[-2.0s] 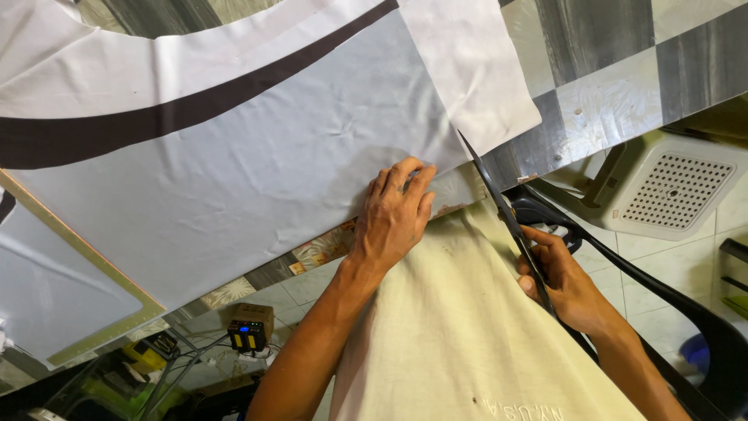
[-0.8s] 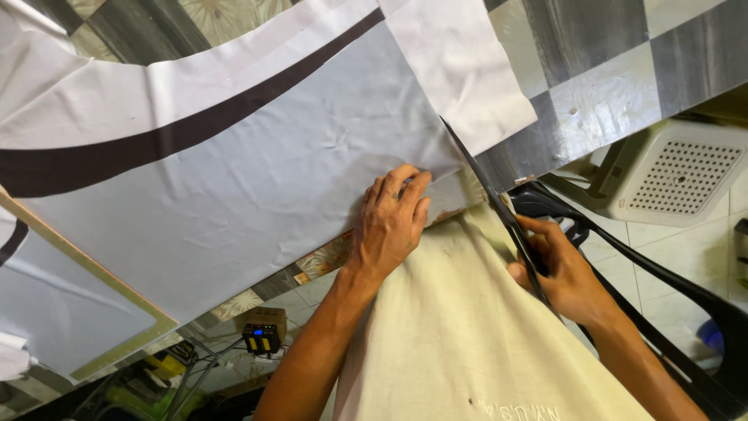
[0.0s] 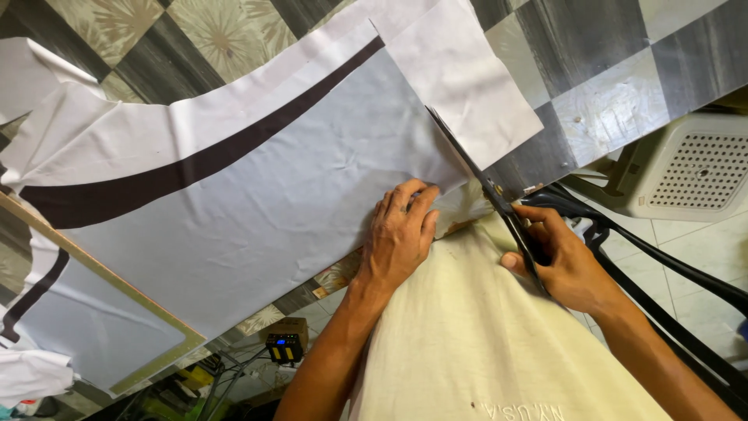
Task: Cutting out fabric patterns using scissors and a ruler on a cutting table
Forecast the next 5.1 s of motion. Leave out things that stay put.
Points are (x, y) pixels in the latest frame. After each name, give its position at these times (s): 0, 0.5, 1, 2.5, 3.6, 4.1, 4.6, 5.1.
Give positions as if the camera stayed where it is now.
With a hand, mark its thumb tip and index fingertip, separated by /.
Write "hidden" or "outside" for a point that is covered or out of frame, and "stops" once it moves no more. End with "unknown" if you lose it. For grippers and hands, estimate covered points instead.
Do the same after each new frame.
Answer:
large black scissors: (496, 196) (478, 166) (459, 135) outside outside (425, 22) (401, 37) (384, 59)
left hand: (436, 212)/(437, 190) (436, 211)/(436, 190) (435, 211)/(437, 189) (433, 140)/(427, 126) (423, 136)/(423, 120) (428, 138)/(421, 122) (439, 148)/(419, 131) (446, 152)/(423, 138)
right hand: (501, 258)/(510, 209) (482, 229)/(493, 184) (459, 200)/(477, 156) outside (533, 1)/outside (484, 35)/outside (453, 57)/(425, 10) (439, 79)/(406, 35)

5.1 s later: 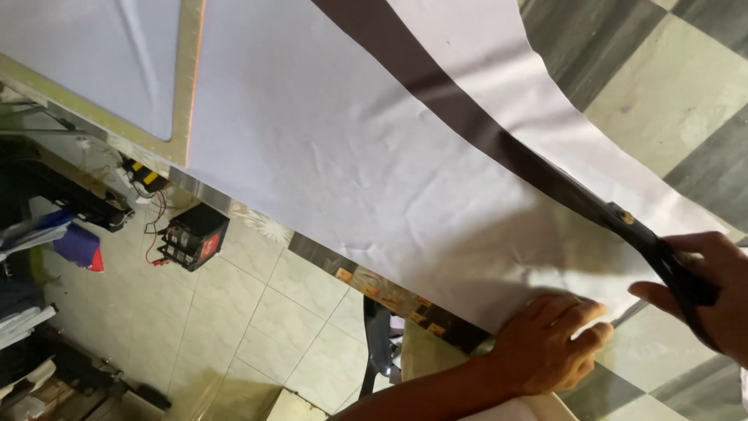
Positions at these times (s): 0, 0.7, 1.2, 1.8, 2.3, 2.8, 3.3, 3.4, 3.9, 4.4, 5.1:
large black scissors: (624, 222) (595, 209) (575, 188) (547, 154) (502, 129) (468, 109) (443, 89) (436, 85) (429, 66) (413, 54) (402, 14)
left hand: (587, 345)/(603, 329) (571, 369)/(597, 346) unknown
right hand: (635, 291)/(664, 242) (594, 283)/(634, 224) (582, 255)/(609, 209) (543, 224)/(579, 175) (492, 197)/(532, 150) (450, 178)/(491, 133) (419, 158)/(460, 107) (407, 154)/(453, 103) (398, 136)/(438, 88) (377, 119)/(423, 79) (370, 86)/(412, 36)

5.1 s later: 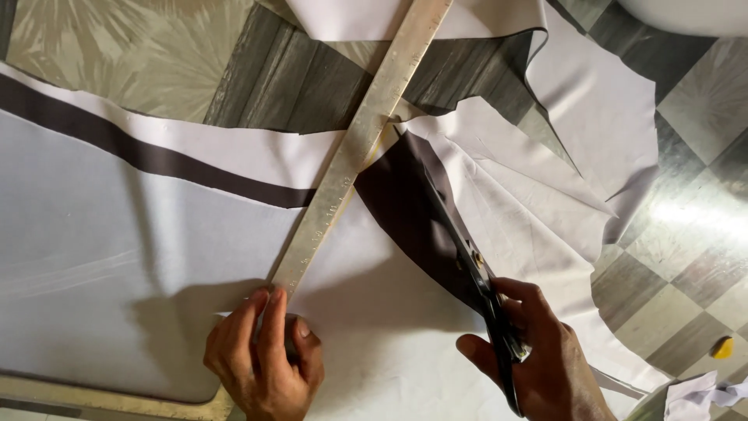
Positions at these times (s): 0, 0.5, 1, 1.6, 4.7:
large black scissors: (475, 262) (517, 300) (562, 335) (579, 339) outside
left hand: (296, 325)/(275, 293) (293, 329)/(277, 294) (371, 301)/(362, 263) (395, 249)/(371, 204) unknown
right hand: (464, 344)/(488, 286) (515, 371)/(531, 326) (570, 402)/(588, 347) (609, 414)/(603, 343) outside

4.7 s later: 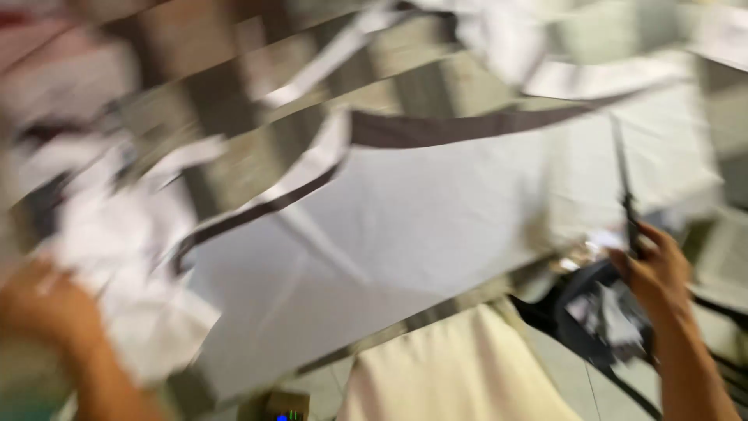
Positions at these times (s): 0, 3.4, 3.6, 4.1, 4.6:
large black scissors: (629, 205) hidden outside hidden hidden
grey fabric panel with dark trim: (409, 216) (518, 161) (526, 155) (561, 130) (575, 137)
left hand: (49, 254)/outside (426, 250)/(408, 226) (429, 265)/(419, 238) (511, 256)/(496, 224) (441, 226)/(446, 205)
right hand: (612, 251)/(634, 226) (701, 85)/(739, 68) (744, 85)/outside unknown

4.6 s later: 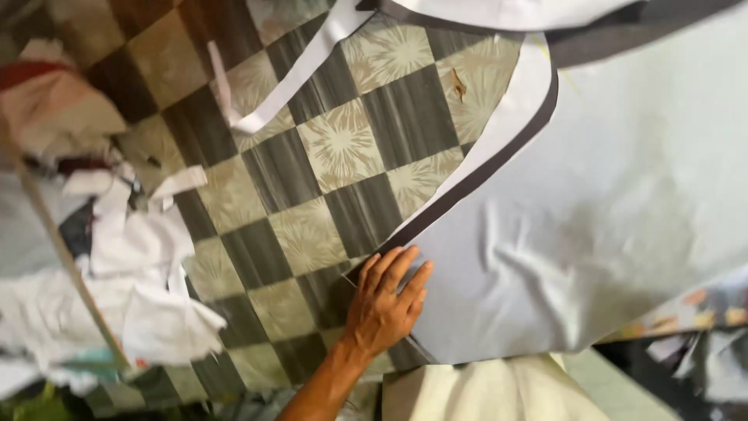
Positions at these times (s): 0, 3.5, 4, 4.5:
grey fabric panel with dark trim: (631, 187) (512, 200) (465, 192) (387, 211)
left hand: (423, 287)/(430, 263) (480, 263)/(442, 276) (299, 252)/(271, 273) (500, 199)/(452, 183)

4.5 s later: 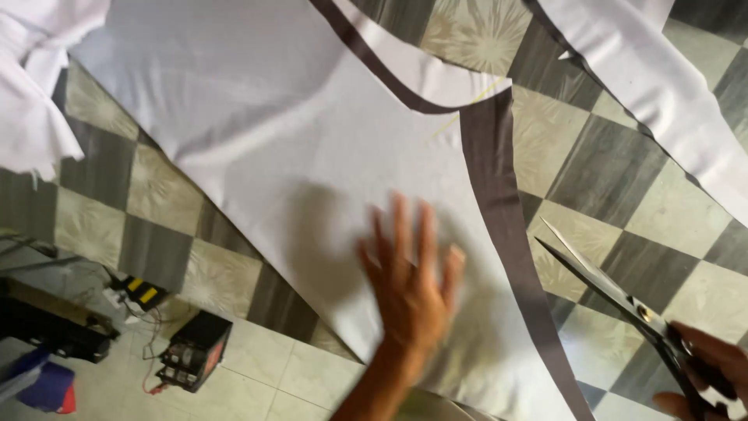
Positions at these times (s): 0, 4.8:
large black scissors: (645, 318) (677, 204)
left hand: (454, 251)/(426, 208) (468, 262)/(422, 243)
right hand: (656, 407)/(677, 323) outside/(720, 188)

